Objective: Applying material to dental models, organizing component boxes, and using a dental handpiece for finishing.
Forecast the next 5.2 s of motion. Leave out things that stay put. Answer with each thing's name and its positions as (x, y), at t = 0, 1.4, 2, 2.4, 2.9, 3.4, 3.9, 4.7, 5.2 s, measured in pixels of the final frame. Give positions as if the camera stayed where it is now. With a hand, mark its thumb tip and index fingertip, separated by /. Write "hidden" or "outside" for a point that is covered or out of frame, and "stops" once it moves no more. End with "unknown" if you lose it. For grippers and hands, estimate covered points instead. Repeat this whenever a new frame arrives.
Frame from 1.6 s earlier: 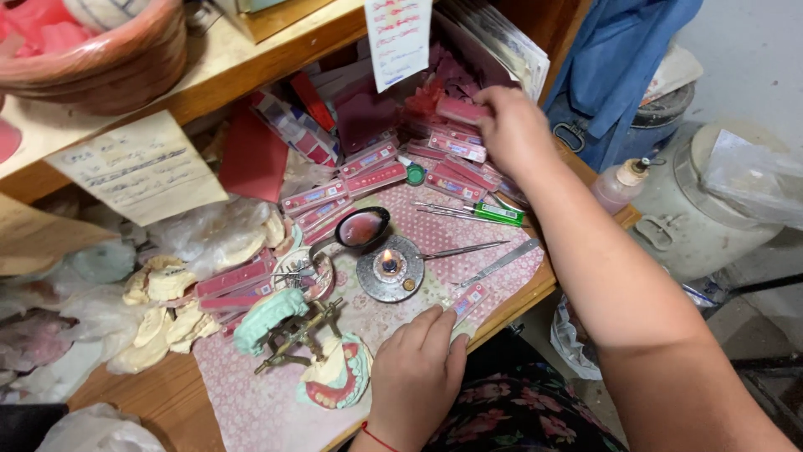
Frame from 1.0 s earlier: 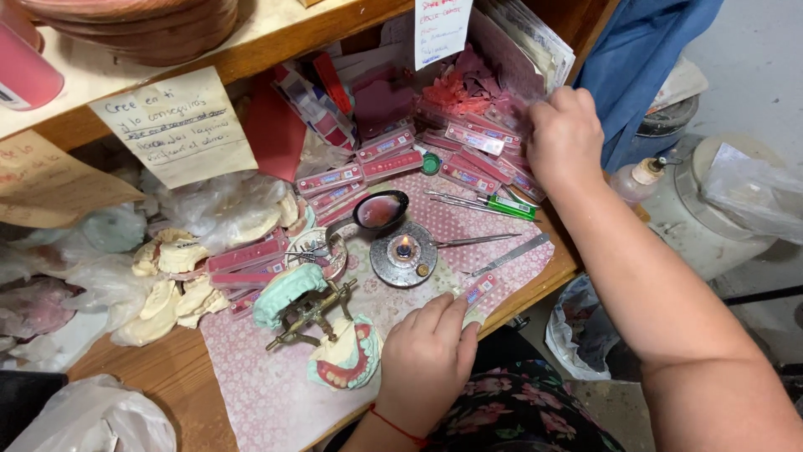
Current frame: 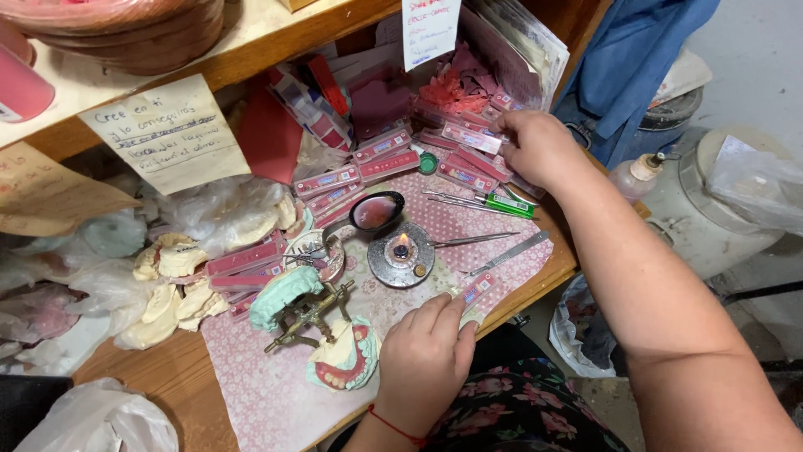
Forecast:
pink denture tooth case: (473, 137) (485, 109) (513, 98) (512, 98) (521, 103) hidden hidden hidden hidden
pink denture tooth case: (483, 163) (483, 163) (483, 163) (483, 163) (481, 159) (512, 92) (522, 104) stops
pink denture tooth case: (522, 183) (522, 183) (522, 183) (522, 183) (522, 183) (522, 183) (513, 169) (520, 165) (511, 151)
right hand: (507, 148)/(494, 128) (505, 118)/(502, 113) (528, 119)/(522, 103) (537, 121)/(524, 107) (477, 175)/(493, 158) (526, 115)/(528, 115) (527, 192)/(531, 164) (539, 184)/(535, 162) (534, 167)/(541, 126)

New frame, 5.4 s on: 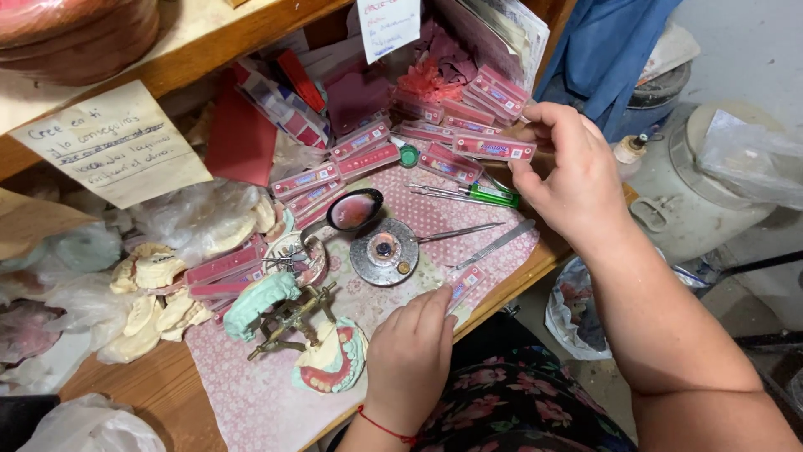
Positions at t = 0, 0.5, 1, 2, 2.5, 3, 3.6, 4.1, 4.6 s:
pink denture tooth case: (494, 148) (501, 134) (484, 84) (474, 107) stops
pink denture tooth case: hidden (487, 146) (487, 146) (487, 146) (486, 150) (475, 145) (481, 147) (489, 158) (492, 176)
right hand: (521, 159)/(528, 116) (519, 144)/(528, 115) (498, 104)/(509, 104) (510, 154)/(515, 137) (510, 153)/(506, 145) (499, 140)/(481, 129) (499, 155)/(517, 148) (503, 161)/(523, 150) (511, 169)/(526, 143)

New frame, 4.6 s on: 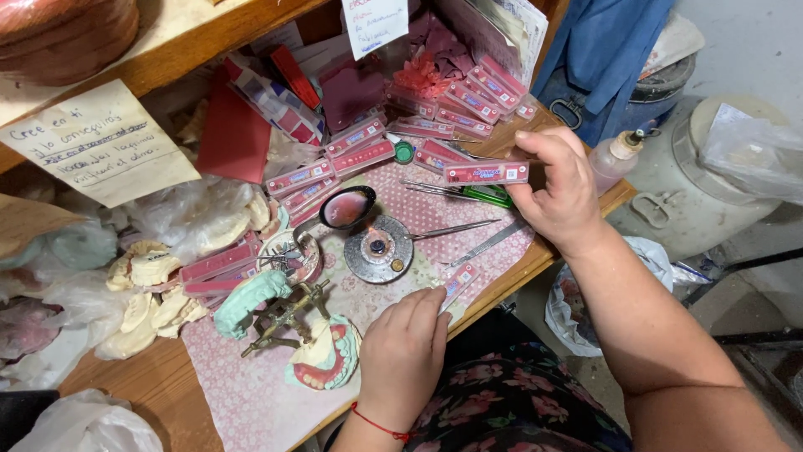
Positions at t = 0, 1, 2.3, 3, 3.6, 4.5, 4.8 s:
pink denture tooth case: (439, 157) (443, 156) (471, 171) (479, 174) (484, 249) (477, 248) (477, 248)
pink denture tooth case: (458, 282) (458, 282) (458, 282) (458, 282) (448, 289) (498, 46) (503, 66)
pink denture tooth case: (487, 172) (477, 92) (477, 92) (477, 92) (477, 92) (477, 92) hidden
left hand: (443, 312)/(441, 289) (444, 316)/(442, 293) (446, 315)/(443, 292) (446, 314)/(443, 292) (436, 312)/(420, 291) (446, 318)/(444, 296) (449, 321)/(446, 298)
right hand: (506, 165)/(521, 139) (449, 172)/(469, 155) (481, 172)/(499, 136) (487, 175)/(515, 128) (493, 264)/(499, 248) (497, 73)/(502, 71) (433, 137)/(446, 125)

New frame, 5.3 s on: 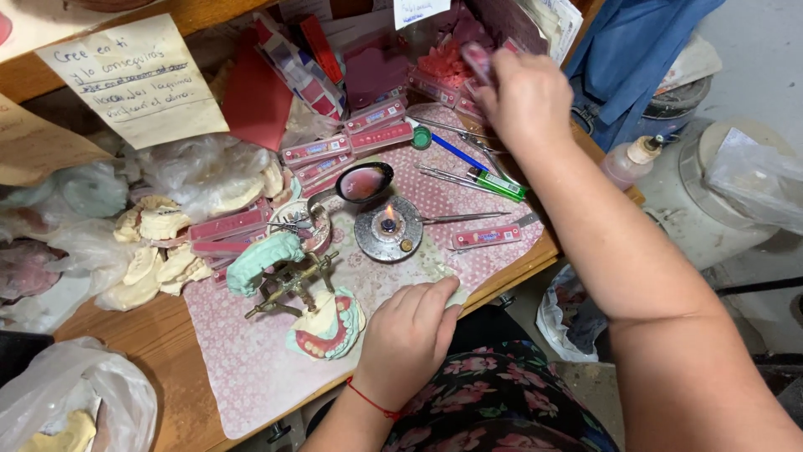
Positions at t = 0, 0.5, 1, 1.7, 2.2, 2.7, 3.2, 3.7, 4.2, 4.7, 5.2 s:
pink denture tooth case: (486, 236) (486, 236) (486, 236) (486, 236) (486, 236) (486, 236) (483, 270) (481, 268) (477, 269) (481, 264) (482, 261)
pink denture tooth case: (437, 88) (437, 88) (437, 88) (473, 74) hidden hidden hidden hidden hidden hidden hidden
left hand: (454, 307)/(454, 283) (457, 308)/(455, 286) (457, 307)/(455, 292) (458, 308)/(453, 294) (459, 309)/(454, 297) (459, 308)/(456, 295) (478, 294)/(462, 261) (473, 290)/(467, 268) (474, 288)/(465, 263) (480, 284)/(470, 276) (479, 286)/(465, 277)
right hand: (475, 99)/(498, 79) (475, 101)/(474, 59) (472, 101)/(462, 65) (473, 65)/(491, 69) (460, 120)/(451, 91) (475, 146)/(476, 135) (490, 274)/(480, 252) (498, 275)/(502, 270) (493, 253)/(486, 250) (492, 244)/(485, 242) (489, 247)/(483, 237)

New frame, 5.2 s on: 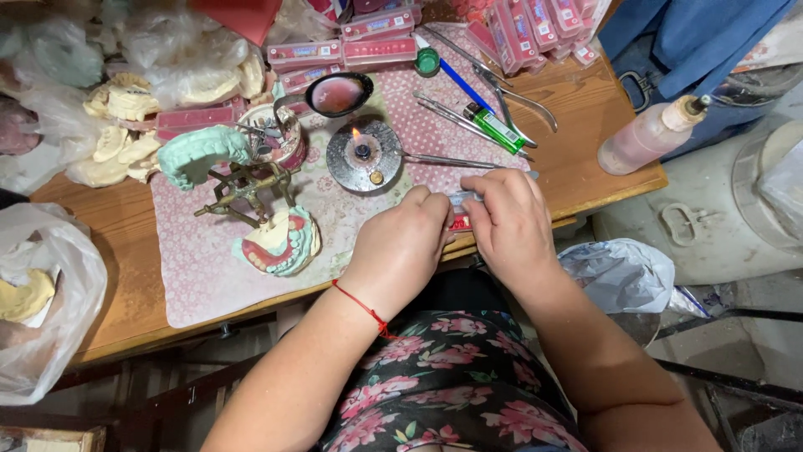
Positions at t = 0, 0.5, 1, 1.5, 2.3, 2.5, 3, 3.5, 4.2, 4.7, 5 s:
pink denture tooth case: (460, 213) (465, 210) (453, 220) (529, 12) hidden hidden hidden hidden hidden hidden hidden
left hand: (449, 238)/(435, 225) (463, 257)/(454, 251) (450, 259)/(445, 258) (391, 319)/(376, 329) outside/(219, 424) outside outside outside outside outside outside
right hand: (469, 199)/(465, 186) (470, 223)/(462, 212) (480, 232)/(470, 222) (525, 48)/(536, 42) (249, 394)/(278, 408) (164, 426)/(196, 428) outside outside outside outside outside

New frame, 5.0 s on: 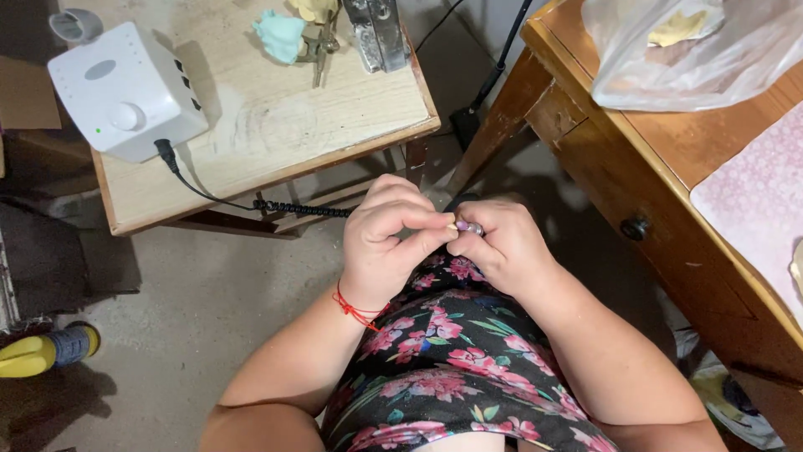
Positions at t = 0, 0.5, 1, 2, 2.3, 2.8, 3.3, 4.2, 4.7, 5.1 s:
left hand: (457, 227)/(451, 216) (452, 223)/(448, 217) stops
right hand: (439, 239)/(467, 239) (439, 234)/(460, 234) (441, 232)/(466, 230) (440, 226)/(468, 226) stops

